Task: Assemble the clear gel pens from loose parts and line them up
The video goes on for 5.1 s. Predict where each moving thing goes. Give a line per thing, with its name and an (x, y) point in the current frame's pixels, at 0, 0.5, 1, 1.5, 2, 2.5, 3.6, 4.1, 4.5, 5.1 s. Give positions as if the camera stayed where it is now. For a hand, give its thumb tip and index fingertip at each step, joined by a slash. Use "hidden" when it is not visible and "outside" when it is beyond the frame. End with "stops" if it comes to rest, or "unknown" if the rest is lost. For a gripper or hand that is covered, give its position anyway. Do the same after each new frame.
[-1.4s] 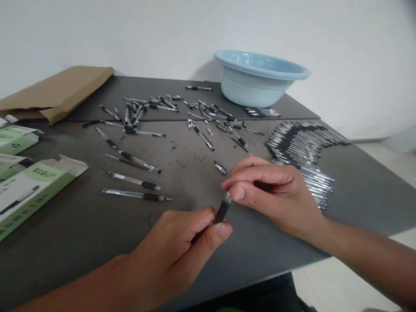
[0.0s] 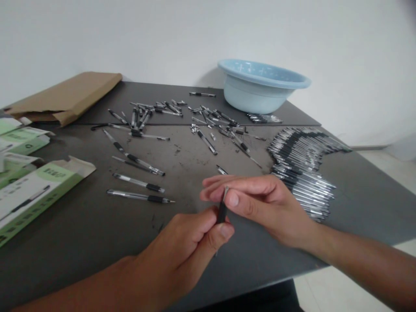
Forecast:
clear gel pen with black grip: (222, 212) (222, 213) (225, 219) (225, 215) (224, 213) (223, 215) (216, 195) (220, 197) (213, 196) (217, 199)
silver pen tip cone: (226, 191) (227, 193) (230, 203) (227, 198) (231, 196) (232, 199) (225, 175) (231, 180) (222, 179) (228, 185)
left hand: (228, 227)/(217, 249) (229, 226)/(216, 251) (232, 230)/(219, 253) (232, 230)/(210, 255) (231, 227)/(213, 253) (227, 229)/(206, 254) (218, 215)/(229, 210) (221, 215)/(224, 215) (213, 211)/(217, 220) (214, 214)/(219, 225)
right hand: (225, 205)/(210, 199) (228, 208)/(210, 201) (229, 210)/(215, 203) (226, 205)/(215, 203) (229, 205)/(217, 198) (232, 204)/(230, 196) (210, 126)/(209, 127) (210, 128)/(209, 127) (211, 130)/(209, 125) (210, 130)/(208, 131)

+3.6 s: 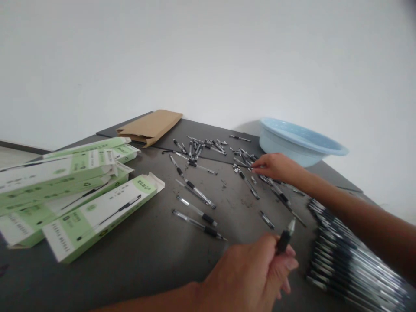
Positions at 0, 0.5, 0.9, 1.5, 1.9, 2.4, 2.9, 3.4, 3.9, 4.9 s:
clear gel pen with black grip: (283, 243) (287, 246) (283, 243) (285, 247) (284, 246) (288, 260) (291, 264) (292, 266) (295, 266) (304, 271)
silver pen tip cone: (292, 225) (298, 231) (293, 229) (296, 235) (295, 234) (304, 252) (306, 258) (308, 261) (316, 261) (328, 269)
silver pen tip cone: hidden hidden hidden (248, 169) (266, 177) (334, 240) (346, 252) (338, 257) (293, 193) (254, 174)
left hand: (293, 265)/(295, 264) (294, 266)/(290, 267) (288, 259)/(288, 271) (287, 263)/(286, 277) (286, 258)/(283, 277) (295, 270)/(285, 288) (295, 271)/(294, 288) (298, 276)/(297, 292) (299, 277)/(296, 294) (303, 290)/(285, 299)
right hand: (256, 170)/(253, 169) (251, 169)/(249, 168) (252, 171)/(249, 166) (252, 172)/(248, 171) (271, 180)/(266, 177) (336, 249)/(325, 237) (349, 260)/(343, 241) (341, 264)/(335, 245) (297, 194)/(285, 181) (256, 175)/(255, 175)

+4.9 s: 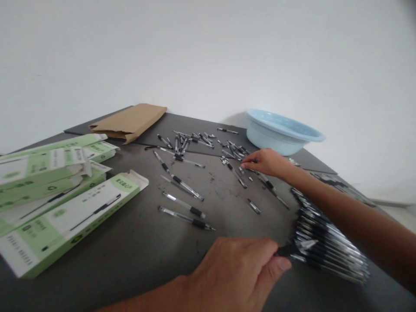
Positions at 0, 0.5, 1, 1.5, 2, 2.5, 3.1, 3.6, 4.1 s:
clear gel pen with black grip: (286, 250) (287, 250) (279, 238) (275, 235) (266, 224) (259, 218) (258, 218) (254, 215) (248, 212)
silver pen tip cone: (307, 245) (309, 244) (297, 228) (291, 225) (279, 210) (268, 204) (266, 204) (260, 201) (252, 197)
silver pen tip cone: (241, 165) (242, 174) (245, 165) (249, 181) (269, 190) (258, 189) (260, 187) (281, 197) (301, 222)
left hand: (285, 267)/(269, 278) (286, 265)/(269, 277) (277, 251)/(267, 266) (273, 244)/(264, 265) (268, 233)/(262, 259) (262, 225)/(259, 250) (260, 226)/(256, 251) (261, 222)/(256, 245) (255, 218)/(250, 236)
right hand: (243, 166)/(243, 166) (246, 177)/(240, 171) (247, 169)/(244, 167) (253, 180)/(247, 181) (271, 194)/(259, 183) (260, 187)/(258, 197) (259, 191)/(261, 201) (278, 206)/(263, 192) (297, 233)/(282, 218)

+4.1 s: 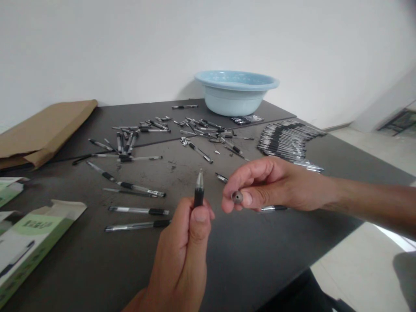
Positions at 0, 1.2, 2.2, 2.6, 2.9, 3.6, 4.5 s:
clear gel pen with black grip: (199, 198) (217, 206) (228, 205) (236, 203) (239, 205) (231, 213) (226, 212)
silver pen tip cone: (200, 179) (229, 187) (239, 188) (247, 187) (250, 188) (246, 195) (241, 194)
silver pen tip cone: (237, 198) (216, 159) stops
left hand: (200, 205)/(210, 220) (215, 222)/(224, 235) (224, 216)/(231, 218) (237, 212)/(236, 217) (237, 216)/(236, 220) (223, 232)/(232, 236) (226, 234)/(228, 236)
right hand: (242, 206)/(222, 197) (219, 160)/(216, 158) (184, 131)/(186, 131) (181, 136)/(185, 133) (182, 137)/(185, 134) (213, 134)/(215, 132) (229, 159)/(229, 155)

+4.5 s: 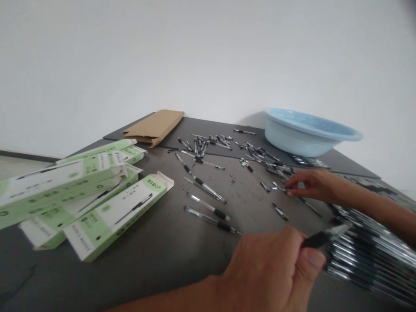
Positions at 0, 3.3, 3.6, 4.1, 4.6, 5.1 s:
clear gel pen with black grip: (315, 241) hidden (314, 230) (300, 218) (300, 218) (286, 213)
silver pen tip cone: (339, 231) hidden hidden hidden hidden (300, 202)
right hand: (288, 193)/(286, 189) (221, 142)/(221, 138) (223, 140)/(223, 137) (214, 140)/(214, 137) (212, 142)/(212, 139) (209, 138)/(210, 135)

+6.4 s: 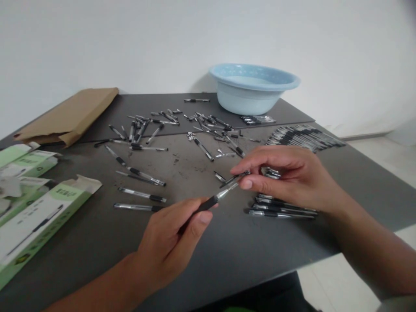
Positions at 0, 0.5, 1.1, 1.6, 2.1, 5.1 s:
clear gel pen with black grip: (207, 205) (210, 207) (215, 207) (212, 205) (229, 195) hidden
clear pen cap with black clip: (234, 181) (239, 185) (228, 198) (228, 192) (255, 170) hidden
left hand: (206, 212)/(216, 209) (208, 214)/(221, 210) (213, 216)/(218, 217) (210, 215)/(213, 227) (203, 219)/(210, 232) (175, 217)/(193, 222)
right hand: (241, 188)/(231, 176) (246, 188)/(236, 178) (239, 205)/(224, 191) (229, 210)/(213, 184) (240, 196)/(229, 192) (211, 117)/(206, 103)

